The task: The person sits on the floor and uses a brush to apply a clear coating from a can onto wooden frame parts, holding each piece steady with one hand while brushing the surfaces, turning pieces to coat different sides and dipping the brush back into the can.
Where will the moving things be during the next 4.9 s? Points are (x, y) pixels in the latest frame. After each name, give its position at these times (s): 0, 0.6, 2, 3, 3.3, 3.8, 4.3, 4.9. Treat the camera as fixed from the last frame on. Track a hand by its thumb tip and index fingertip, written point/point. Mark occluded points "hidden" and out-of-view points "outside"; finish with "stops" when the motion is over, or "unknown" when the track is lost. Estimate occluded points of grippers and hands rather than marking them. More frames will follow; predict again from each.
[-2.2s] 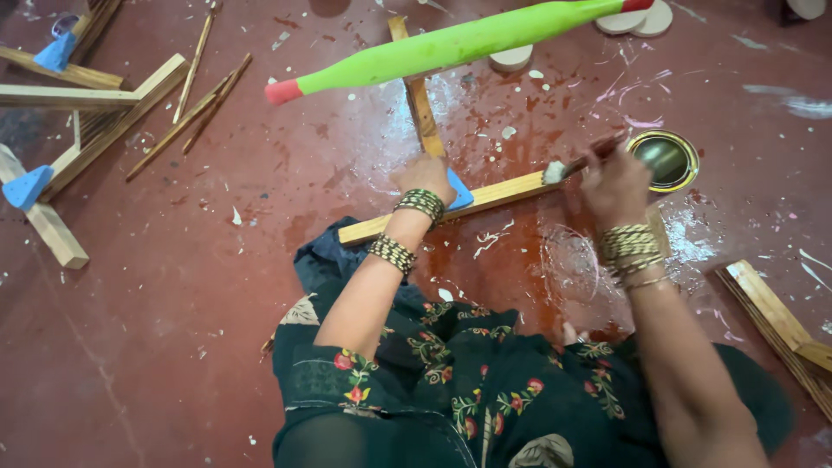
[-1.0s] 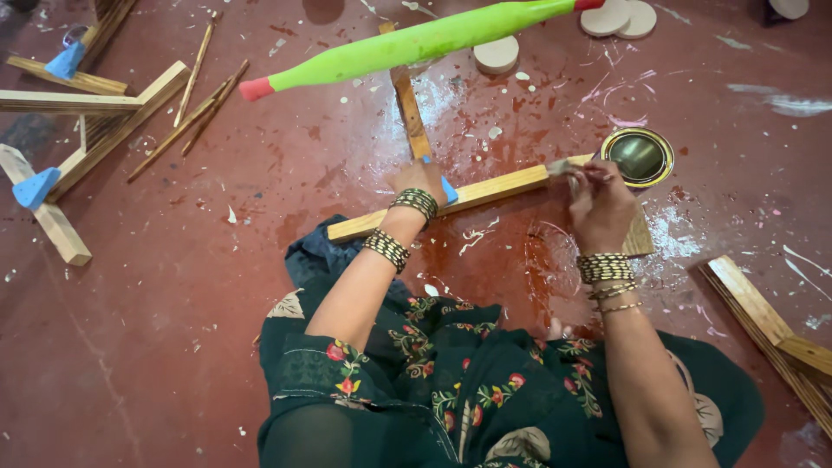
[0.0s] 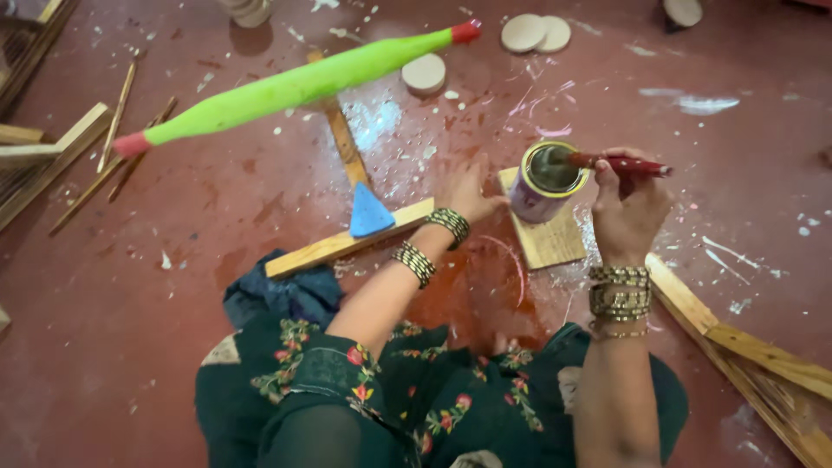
red-handled paintbrush: (608, 162) (587, 159) (649, 164) (504, 180) (427, 216) (442, 216) (434, 211) (397, 192)
left hand: (506, 203)/(485, 161) (545, 207)/(512, 162) (436, 180)/(389, 127) (398, 183)/(363, 141) (396, 187)/(359, 144) (384, 198)/(343, 151) (370, 188)/(352, 153) (372, 201)/(353, 167)
right hand: (606, 160)/(612, 153) (575, 162)/(582, 151) (663, 154)/(662, 155) (504, 176)/(509, 173) (435, 216)/(438, 209) (438, 222)/(437, 211) (455, 248)/(472, 232) (406, 235)/(422, 223)

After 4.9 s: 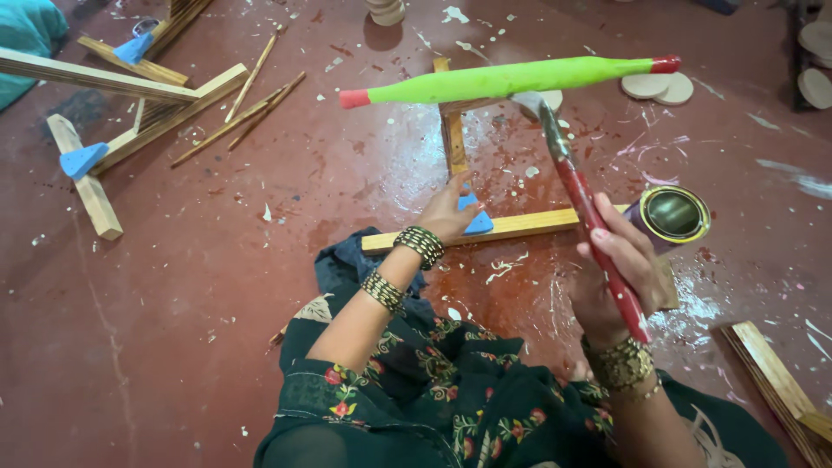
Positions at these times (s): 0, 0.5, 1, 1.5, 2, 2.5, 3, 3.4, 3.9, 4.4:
red-handled paintbrush: (581, 198) (555, 185) (466, 184) (423, 150) (426, 144) (447, 186) (800, 219) (777, 216) (766, 209) (827, 228)
left hand: (478, 207)/(465, 172) (451, 184)/(440, 157) (416, 160)/(419, 151) (389, 160)/(382, 153) (395, 160)/(389, 152) (390, 156)/(381, 147) (529, 184)/(510, 157) (635, 252)/(602, 200) (646, 257)/(623, 212) (642, 259)/(622, 212)
right hand: (578, 240)/(598, 231) (551, 216)/(562, 205) (461, 177)/(451, 161) (429, 164)/(418, 155) (426, 169)/(411, 159) (456, 198)/(448, 184) (813, 212)/(809, 213) (770, 210)/(774, 207) (756, 207)/(765, 202) (812, 226)/(819, 220)

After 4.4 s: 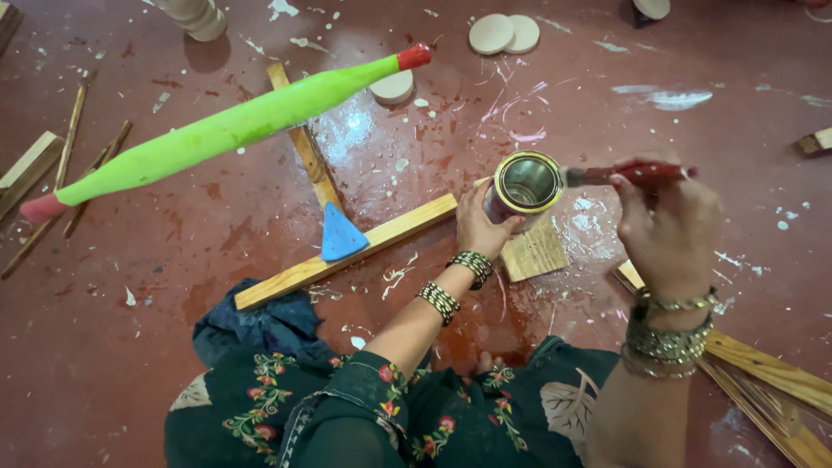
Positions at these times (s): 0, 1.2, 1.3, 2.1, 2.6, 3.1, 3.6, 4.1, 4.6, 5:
red-handled paintbrush: (627, 174) (516, 181) (462, 204) (436, 217) (486, 199) (395, 232) (351, 274) (412, 260) (426, 206) (413, 205)
purple tin can of clear coating: (523, 190) (437, 207) (403, 208) (278, 232) (291, 216) (271, 224) (258, 238) (257, 249) (255, 236) (277, 225)
left hand: (519, 222)/(490, 181) (458, 239)/(432, 176) (425, 240)/(401, 182) (312, 255)/(242, 212) (321, 246)/(251, 196) (305, 251)/(229, 196) (295, 265)/(213, 207) (292, 271)/(206, 217) (292, 266)/(207, 204) (296, 250)/(232, 193)
right hand: (614, 175)/(619, 167) (502, 186)/(500, 176) (446, 208)/(446, 195) (438, 212)/(439, 207) (490, 193)/(493, 190) (394, 238)/(396, 229) (357, 287)/(353, 274) (413, 259)/(413, 253) (441, 197)/(441, 193) (431, 204)/(436, 194)

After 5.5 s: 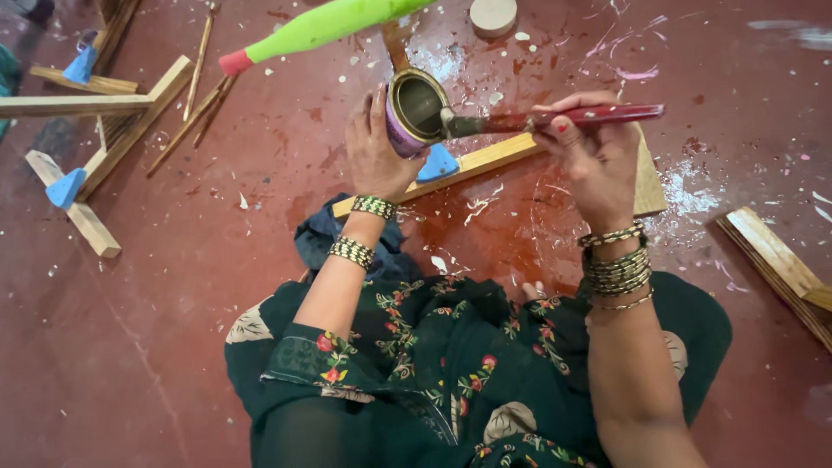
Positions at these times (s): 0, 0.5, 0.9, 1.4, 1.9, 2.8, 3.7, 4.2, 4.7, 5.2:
red-handled paintbrush: (549, 120) (537, 137) (552, 136) (525, 145) (486, 155) (369, 265) (375, 260) (537, 182) (519, 132) (408, 111)
purple tin can of clear coating: (416, 114) (363, 143) (359, 142) (352, 140) (326, 128) (318, 124) (318, 131) (342, 135) (340, 131) (343, 123)
left hand: (425, 150)/(379, 86) (380, 156)/(334, 126) (378, 158)/(337, 131) (373, 158)/(328, 129) (358, 143)/(303, 124) (353, 138)/(297, 120) (353, 145)/(299, 125) (375, 153)/(317, 126) (373, 149)/(316, 123) (375, 144)/(320, 114)
right hand: (560, 117)/(566, 104) (558, 123)/(555, 124) (564, 122)/(565, 123) (532, 139)/(536, 139) (490, 153)/(496, 147) (392, 282)/(366, 269) (394, 277)/(373, 267) (557, 207)/(534, 189) (531, 157)/(522, 142) (419, 118)/(402, 107)

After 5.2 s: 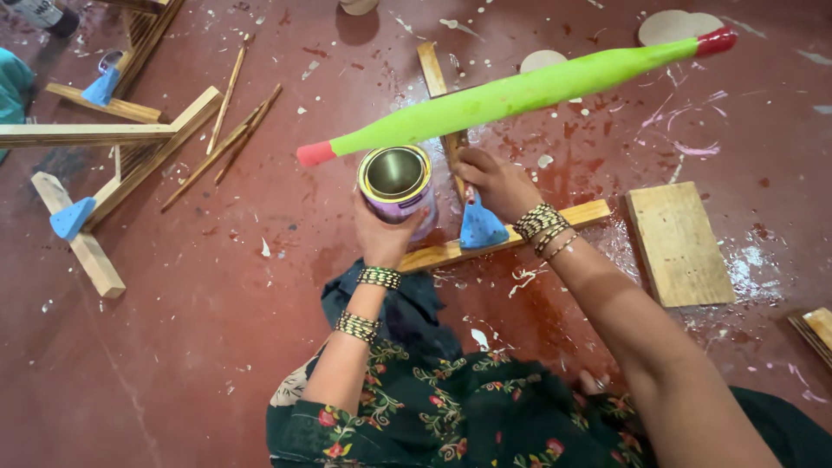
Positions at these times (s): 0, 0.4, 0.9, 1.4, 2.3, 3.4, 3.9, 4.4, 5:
red-handled paintbrush: (463, 175) (522, 188) (541, 222) (690, 145) (567, 117) outside (640, 185) (615, 202) (613, 189)
purple tin can of clear coating: (398, 189) (415, 170) (484, 191) (550, 158) (528, 176) (733, 240) stops
left hand: (426, 209)/(369, 173) (434, 198)/(377, 149) (489, 224)/(451, 157) (568, 186)/(520, 135) (557, 202)/(521, 163) (732, 287)/(679, 183) (574, 329)/(573, 274) (538, 286)/(533, 236) (543, 228)/(545, 189)
right hand: (473, 183)/(458, 171) (534, 202)/(524, 188) (538, 231)/(535, 213) (712, 142)/(708, 138) (551, 115)/(561, 107) outside (632, 180)/(634, 176) (621, 190)/(625, 187) (608, 198)/(610, 186)

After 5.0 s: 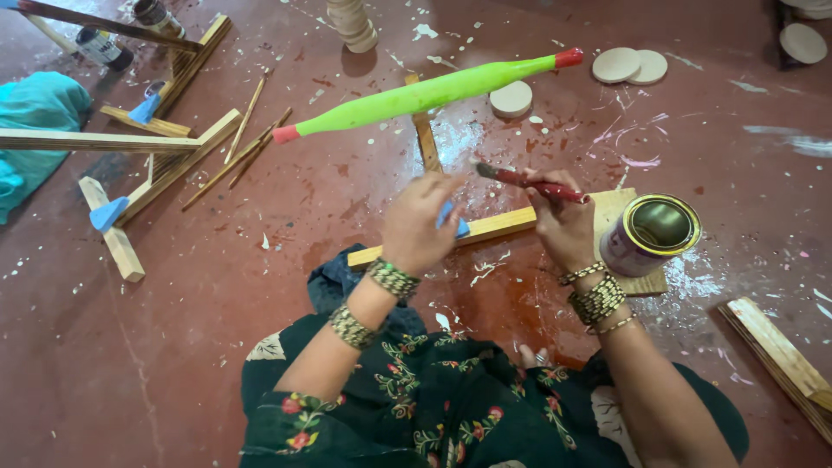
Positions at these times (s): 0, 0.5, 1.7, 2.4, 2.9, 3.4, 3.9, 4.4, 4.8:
red-handled paintbrush: (530, 183) (520, 202) (446, 163) (520, 234) (753, 197) (707, 201) (568, 195) (571, 206) (524, 219)
left hand: (467, 211)/(467, 178) (393, 155)/(348, 101) (373, 139)/(353, 119) (366, 143)/(340, 116) (364, 146)/(334, 120) (362, 150)/(340, 117) stops
right hand: (527, 191)/(528, 181) (519, 205)/(524, 179) (445, 173)/(438, 161) (508, 240)/(506, 227) (736, 191)/(748, 194) (708, 195)/(714, 197) (575, 191)/(571, 190) (567, 206)/(571, 201) (529, 218)/(531, 209)

